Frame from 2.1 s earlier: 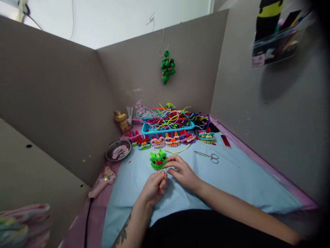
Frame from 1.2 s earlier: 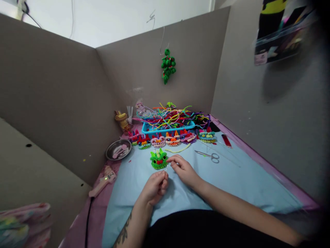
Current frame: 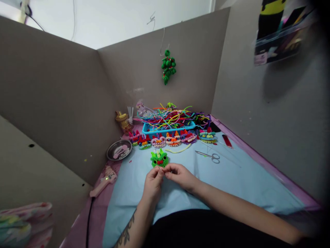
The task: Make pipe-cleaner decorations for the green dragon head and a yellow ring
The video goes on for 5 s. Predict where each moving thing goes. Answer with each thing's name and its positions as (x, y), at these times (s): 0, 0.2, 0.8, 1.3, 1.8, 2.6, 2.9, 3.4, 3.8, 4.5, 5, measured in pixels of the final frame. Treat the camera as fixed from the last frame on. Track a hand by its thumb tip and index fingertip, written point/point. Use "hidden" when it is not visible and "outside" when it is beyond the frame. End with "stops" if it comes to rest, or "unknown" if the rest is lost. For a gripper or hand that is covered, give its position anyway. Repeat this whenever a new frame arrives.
left hand: (162, 170)/(164, 172) (161, 169)/(164, 168) (162, 168)/(163, 168) (150, 168)/(151, 159) (153, 169)/(153, 165) (157, 169)/(155, 167) (157, 169)/(158, 169) (158, 171)/(158, 171) stops

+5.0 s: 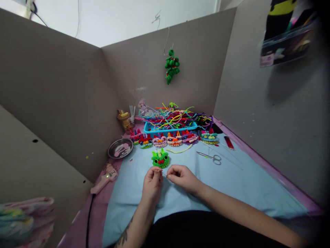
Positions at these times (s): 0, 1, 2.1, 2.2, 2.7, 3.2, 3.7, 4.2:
left hand: (158, 170)/(160, 172) (160, 171)/(164, 170) (158, 171)/(159, 171) (160, 171)/(160, 172) (159, 171)/(159, 175) (156, 170)/(157, 171) (158, 170)/(159, 175) (148, 169)/(151, 173)
right hand: (168, 178)/(168, 179) (168, 176)/(169, 178) (168, 176)/(167, 177) (168, 176)/(167, 177) (168, 178)/(166, 180) (168, 176)/(168, 178) (169, 177)/(167, 180) (170, 172)/(168, 172)

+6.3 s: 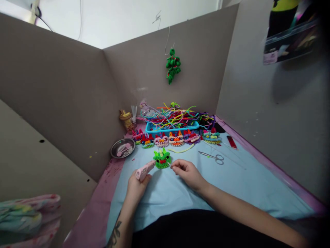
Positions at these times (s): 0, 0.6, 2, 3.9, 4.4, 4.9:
pink hot glue gun: hidden (145, 170) (146, 169) hidden (111, 179) (111, 179)
small pale pipe-cleaner horn: (170, 165) (169, 165) (169, 166) (168, 166) (171, 159) (172, 154)
right hand: (173, 168)/(172, 169) (172, 168)/(172, 169) (172, 169)/(172, 170) (172, 169)/(171, 170) (173, 161)/(173, 162) (174, 157)/(174, 158)

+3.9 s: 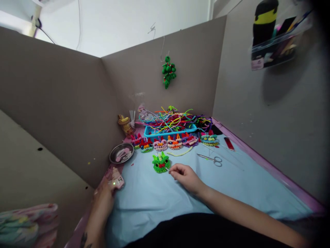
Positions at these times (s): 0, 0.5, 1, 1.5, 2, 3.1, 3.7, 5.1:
small pale pipe-cleaner horn: (168, 169) (170, 163) (171, 158) (171, 158) (172, 160) (171, 164) stops
right hand: (172, 173)/(171, 174) (172, 164)/(172, 166) (173, 161)/(174, 162) (174, 161)/(175, 162) (175, 163)/(173, 165) (175, 164)/(173, 167) stops

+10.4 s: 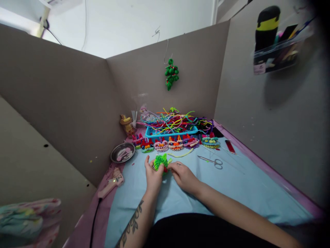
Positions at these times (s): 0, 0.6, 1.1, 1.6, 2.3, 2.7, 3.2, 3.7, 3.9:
small pale pipe-cleaner horn: (170, 162) (165, 157) (164, 153) (159, 154) stops
left hand: (161, 163)/(149, 156) (156, 159)/(149, 156) (160, 167)/(157, 158) (144, 163)/(140, 158) (137, 162)/(136, 162) (166, 169)/(167, 169) (160, 169)/(162, 172) (144, 165)/(146, 169) (134, 160)/(136, 165)
right hand: (174, 172)/(167, 171) (177, 168)/(171, 165) (176, 166)/(171, 165) (178, 165)/(173, 164) (177, 165)/(173, 165) (173, 171)/(169, 170) (171, 173)/(171, 177) (172, 173)/(173, 177) (174, 168)/(175, 172)

